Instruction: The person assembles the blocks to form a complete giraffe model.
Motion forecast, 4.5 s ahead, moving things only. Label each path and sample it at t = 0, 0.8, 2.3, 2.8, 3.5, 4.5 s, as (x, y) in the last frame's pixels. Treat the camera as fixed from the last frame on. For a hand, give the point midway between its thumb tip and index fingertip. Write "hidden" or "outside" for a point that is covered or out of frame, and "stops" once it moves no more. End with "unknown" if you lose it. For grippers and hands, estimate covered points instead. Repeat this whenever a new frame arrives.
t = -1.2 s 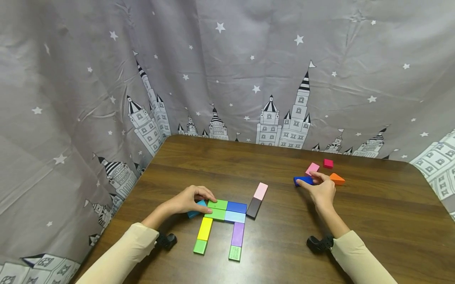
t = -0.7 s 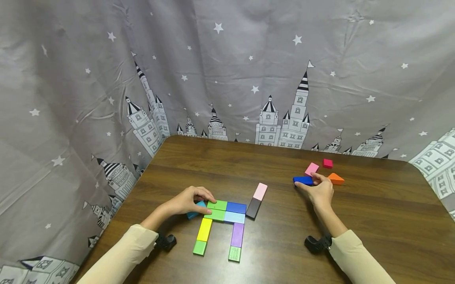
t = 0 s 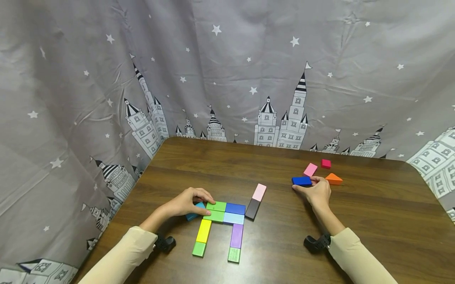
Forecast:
dark blue rectangular block: (301, 181) (302, 181) (275, 177) (270, 177) stops
right hand: (294, 182) (294, 181) (267, 176) (262, 177) stops

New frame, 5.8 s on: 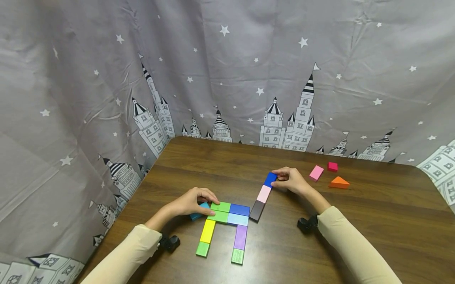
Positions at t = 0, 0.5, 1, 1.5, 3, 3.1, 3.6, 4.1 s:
bright pink rectangular block: (316, 172) (316, 172) (316, 172) (316, 172) (315, 171) (314, 171) (303, 170) (293, 169)
right hand: (264, 178) (278, 168) (298, 164) (307, 167) (306, 172) (305, 172) (294, 171) (284, 170)

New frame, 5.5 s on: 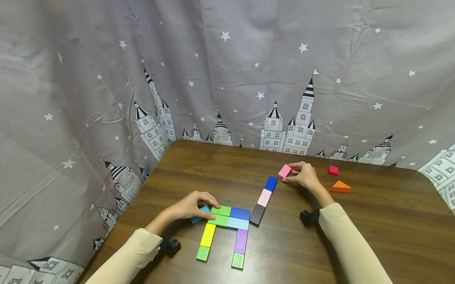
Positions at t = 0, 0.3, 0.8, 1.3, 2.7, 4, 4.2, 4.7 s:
right hand: (277, 172) (275, 172) (274, 170) (272, 169) (269, 171) (303, 158) (312, 159) (324, 165)

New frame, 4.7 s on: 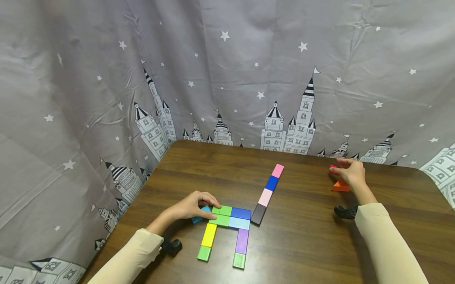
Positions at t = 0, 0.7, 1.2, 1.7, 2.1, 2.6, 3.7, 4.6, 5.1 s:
small crimson square block: (333, 169) (334, 169) (334, 169) (336, 170) (334, 166) (327, 162) (299, 162) (288, 163) (288, 163)
right hand: (325, 164) (327, 169) (327, 170) (329, 171) (326, 167) (319, 163) (291, 162) (281, 164) (282, 165)

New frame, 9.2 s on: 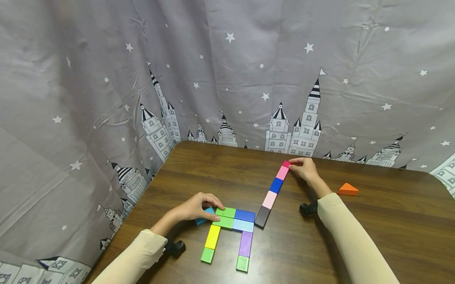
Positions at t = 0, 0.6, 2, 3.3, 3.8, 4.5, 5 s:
orange triangular block: (348, 189) (348, 189) (348, 189) (344, 184) (330, 175) (314, 169) (304, 169)
right hand: (281, 164) (288, 159) (332, 178) (333, 182) (319, 174) (304, 169) (294, 168)

